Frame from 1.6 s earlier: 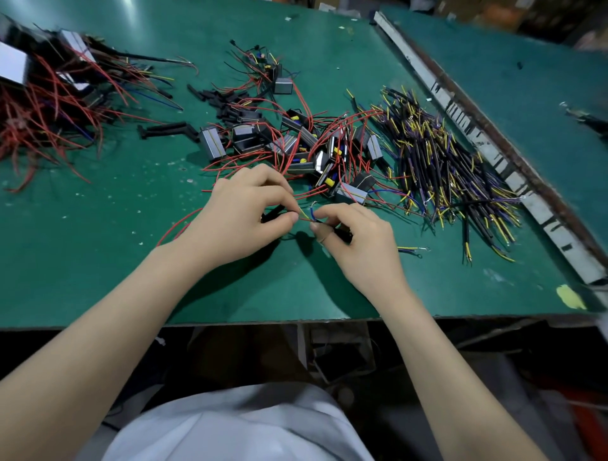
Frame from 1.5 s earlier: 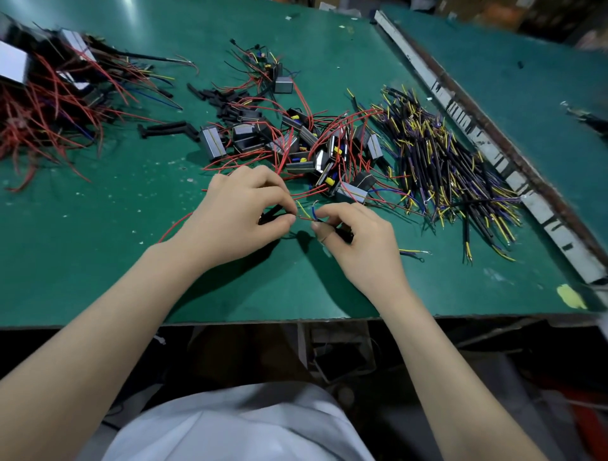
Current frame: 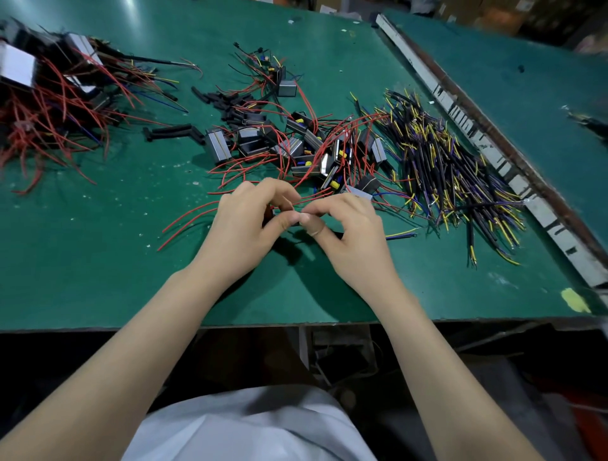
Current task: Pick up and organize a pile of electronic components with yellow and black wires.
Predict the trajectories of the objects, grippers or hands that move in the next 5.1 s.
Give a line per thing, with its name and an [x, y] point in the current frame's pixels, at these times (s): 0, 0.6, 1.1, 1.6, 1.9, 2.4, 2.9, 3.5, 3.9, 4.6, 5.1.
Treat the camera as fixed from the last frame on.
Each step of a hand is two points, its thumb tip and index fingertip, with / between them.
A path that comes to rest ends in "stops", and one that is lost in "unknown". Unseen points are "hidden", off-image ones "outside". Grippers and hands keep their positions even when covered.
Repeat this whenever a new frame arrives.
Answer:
black module with red wires: [269, 214] [274, 221] [261, 223] [264, 224] [265, 225] [265, 227] [274, 229] [289, 225] [287, 227] [289, 231] [288, 225]
black cable with yellow and blue wires: [347, 235] [343, 235] [345, 235] [346, 239] [340, 239] [341, 242] [346, 239] [355, 243] [355, 244] [355, 242] [349, 239]
left hand: [303, 210]/[300, 196] [299, 215]/[301, 215] [293, 214]/[297, 217] [293, 214]/[296, 215] [293, 216]/[296, 221] [297, 216]/[299, 219] [313, 225]/[312, 224] [330, 232]/[329, 231] [331, 231]/[329, 228] [316, 222]/[316, 226] [315, 219]/[315, 225]
right hand: [300, 213]/[300, 213] [307, 208]/[308, 216] [302, 207]/[303, 202] [302, 206]/[305, 207] [306, 204]/[310, 209] [310, 231]/[310, 228] [324, 222]/[320, 224] [331, 225]/[326, 226] [326, 229]/[321, 231] [328, 219]/[326, 221] [331, 228]/[325, 222]

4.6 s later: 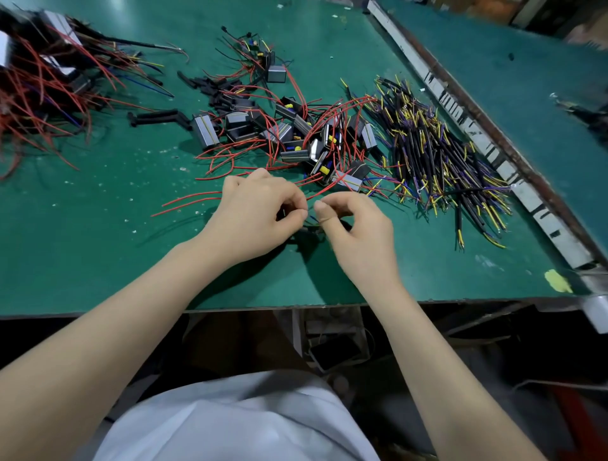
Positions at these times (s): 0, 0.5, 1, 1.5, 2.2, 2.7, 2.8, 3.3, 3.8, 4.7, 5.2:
black module with red wires: [279, 215] [277, 209] [277, 204] [281, 206] [274, 206] [275, 208] [275, 208] [274, 210] [275, 209] [272, 207] [269, 206]
black cable with yellow and blue wires: [346, 225] [339, 222] [337, 213] stops
right hand: [318, 202]/[316, 205] [321, 211]/[316, 205] [312, 211]/[312, 207] [313, 214]/[314, 211] [342, 180]/[335, 191] [320, 193]/[329, 211] [319, 198]/[317, 200] [308, 201]/[301, 213] [320, 203]/[314, 198] [308, 211]/[315, 210] [307, 205]/[312, 201]

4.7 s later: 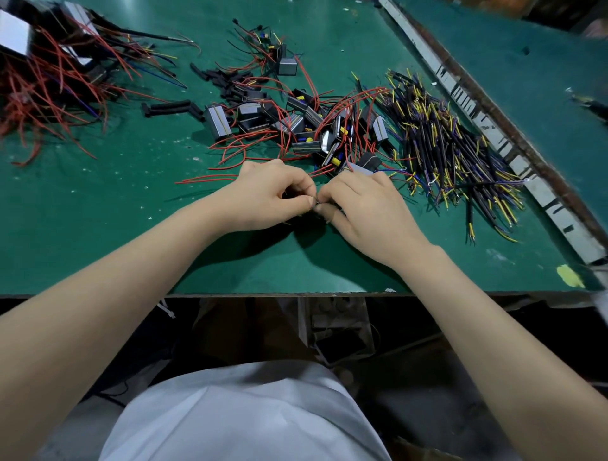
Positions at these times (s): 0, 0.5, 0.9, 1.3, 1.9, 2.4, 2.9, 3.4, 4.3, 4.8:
black module with red wires: [284, 197] [282, 196] [282, 194] [288, 202] [285, 199] [285, 197] [286, 197] [286, 195] [288, 199] [271, 198]
left hand: [313, 193]/[316, 198] [316, 197]/[316, 203] [316, 198]/[317, 201] [313, 194]/[312, 199] [314, 195]/[316, 200] [314, 192]/[316, 194] [313, 190]/[316, 192] [315, 186]/[319, 189] [310, 191]/[306, 196] [301, 189]/[301, 185]
right hand: [319, 201]/[327, 201] [319, 195]/[324, 192] [318, 188]/[322, 189] [312, 197]/[318, 211] [317, 206]/[320, 200] [318, 189]/[317, 202] [318, 188]/[318, 199] [328, 193]/[326, 191] [312, 198]/[312, 203] [324, 196]/[320, 195]

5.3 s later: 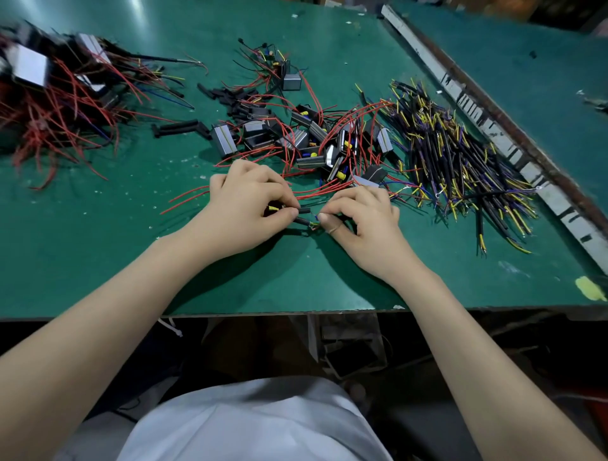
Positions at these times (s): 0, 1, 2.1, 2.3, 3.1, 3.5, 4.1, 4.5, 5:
black module with red wires: [271, 210] [272, 226] [278, 232] [277, 233] [294, 209] [283, 208] [287, 205] [273, 203] [284, 207]
black cable with yellow and blue wires: [350, 220] [353, 228] [360, 230] [359, 231] [377, 221] [368, 223] [369, 228] [367, 222] [362, 228]
left hand: [299, 206]/[302, 208] [312, 219]/[317, 214] [319, 211]/[320, 209] [320, 220]/[322, 214] [334, 218]/[333, 203] [316, 202]/[314, 202] [326, 194]/[325, 194] [300, 214]/[296, 201] [312, 217]/[311, 205]
right hand: [319, 213]/[317, 214] [321, 224]/[322, 227] [327, 215]/[326, 226] [326, 220]/[324, 227] [342, 211]/[338, 210] [335, 214]/[335, 201] [340, 218]/[337, 211] [344, 211]/[334, 200] [336, 215]/[332, 213]

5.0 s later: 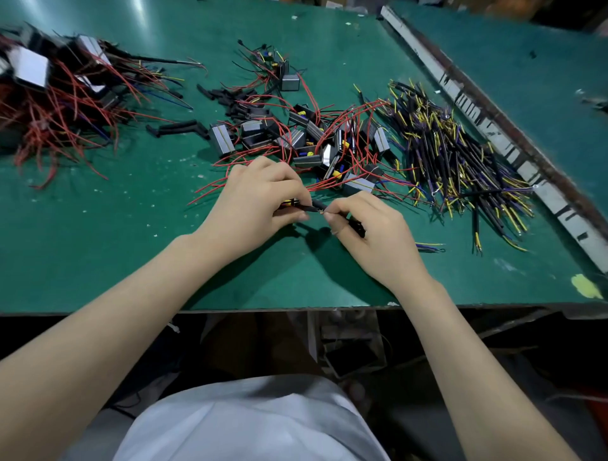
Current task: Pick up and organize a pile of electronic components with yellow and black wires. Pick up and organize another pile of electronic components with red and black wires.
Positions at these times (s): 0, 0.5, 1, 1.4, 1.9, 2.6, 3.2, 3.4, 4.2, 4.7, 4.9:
black module with red wires: [280, 206] [287, 210] [289, 215] [290, 215] [282, 214] [286, 217] [280, 213] [269, 208] [270, 214] [267, 177] [219, 132]
black cable with yellow and blue wires: [357, 226] [360, 226] [356, 230] [359, 231] [355, 232] [368, 231] [370, 225] [369, 224] [367, 217] [349, 114] [308, 67]
left hand: [308, 215]/[307, 203] [321, 216]/[313, 202] [323, 220]/[316, 205] [322, 220]/[313, 211] [315, 220]/[312, 211] [320, 216]/[316, 211] [322, 212]/[312, 182] [291, 195]/[286, 184] [314, 194]/[308, 143] [275, 180]/[262, 126] [209, 98]/[196, 69]
right hand: [332, 213]/[328, 211] [336, 213]/[332, 211] [333, 220]/[329, 218] [332, 215]/[325, 206] [330, 221]/[328, 221] [329, 224]/[336, 199] [342, 215]/[341, 213] [342, 213]/[340, 211] [341, 208]/[338, 207] [320, 106]/[314, 108] [274, 58]/[268, 59]

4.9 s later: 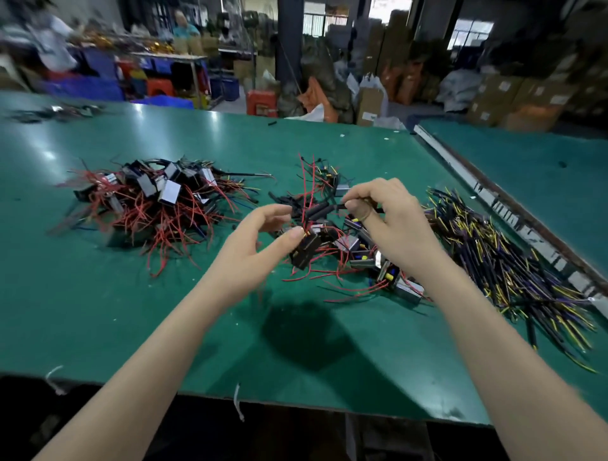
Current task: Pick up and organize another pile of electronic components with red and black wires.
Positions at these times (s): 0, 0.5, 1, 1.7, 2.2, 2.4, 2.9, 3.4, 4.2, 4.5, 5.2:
black module with red wires: [305, 250] [262, 232] [277, 234] [257, 236] [282, 294] [275, 300] [261, 317] [265, 321] [287, 291] [284, 297] [280, 300]
black cable with yellow and blue wires: [374, 206] [316, 171] [306, 181] [307, 192] [342, 262] [345, 276] [337, 283] [328, 292] [342, 298] [342, 305] [341, 310]
left hand: [305, 231]/[295, 208] [279, 237]/[273, 219] [286, 257]/[270, 226] [270, 223]/[258, 236] [299, 255]/[299, 250] [298, 270]/[303, 265] [271, 283]/[278, 279] [291, 285]/[294, 270] [294, 270]/[299, 271] [299, 281]/[308, 280] [295, 286]/[306, 288]
right hand: [349, 201]/[344, 200] [293, 165]/[287, 165] [286, 173]/[282, 173] [290, 180]/[283, 183] [320, 252]/[318, 256] [323, 268]/[323, 271] [316, 275]/[317, 277] [299, 280]/[296, 274] [320, 261]/[317, 263] [315, 270]/[316, 272] [317, 282]/[318, 283]

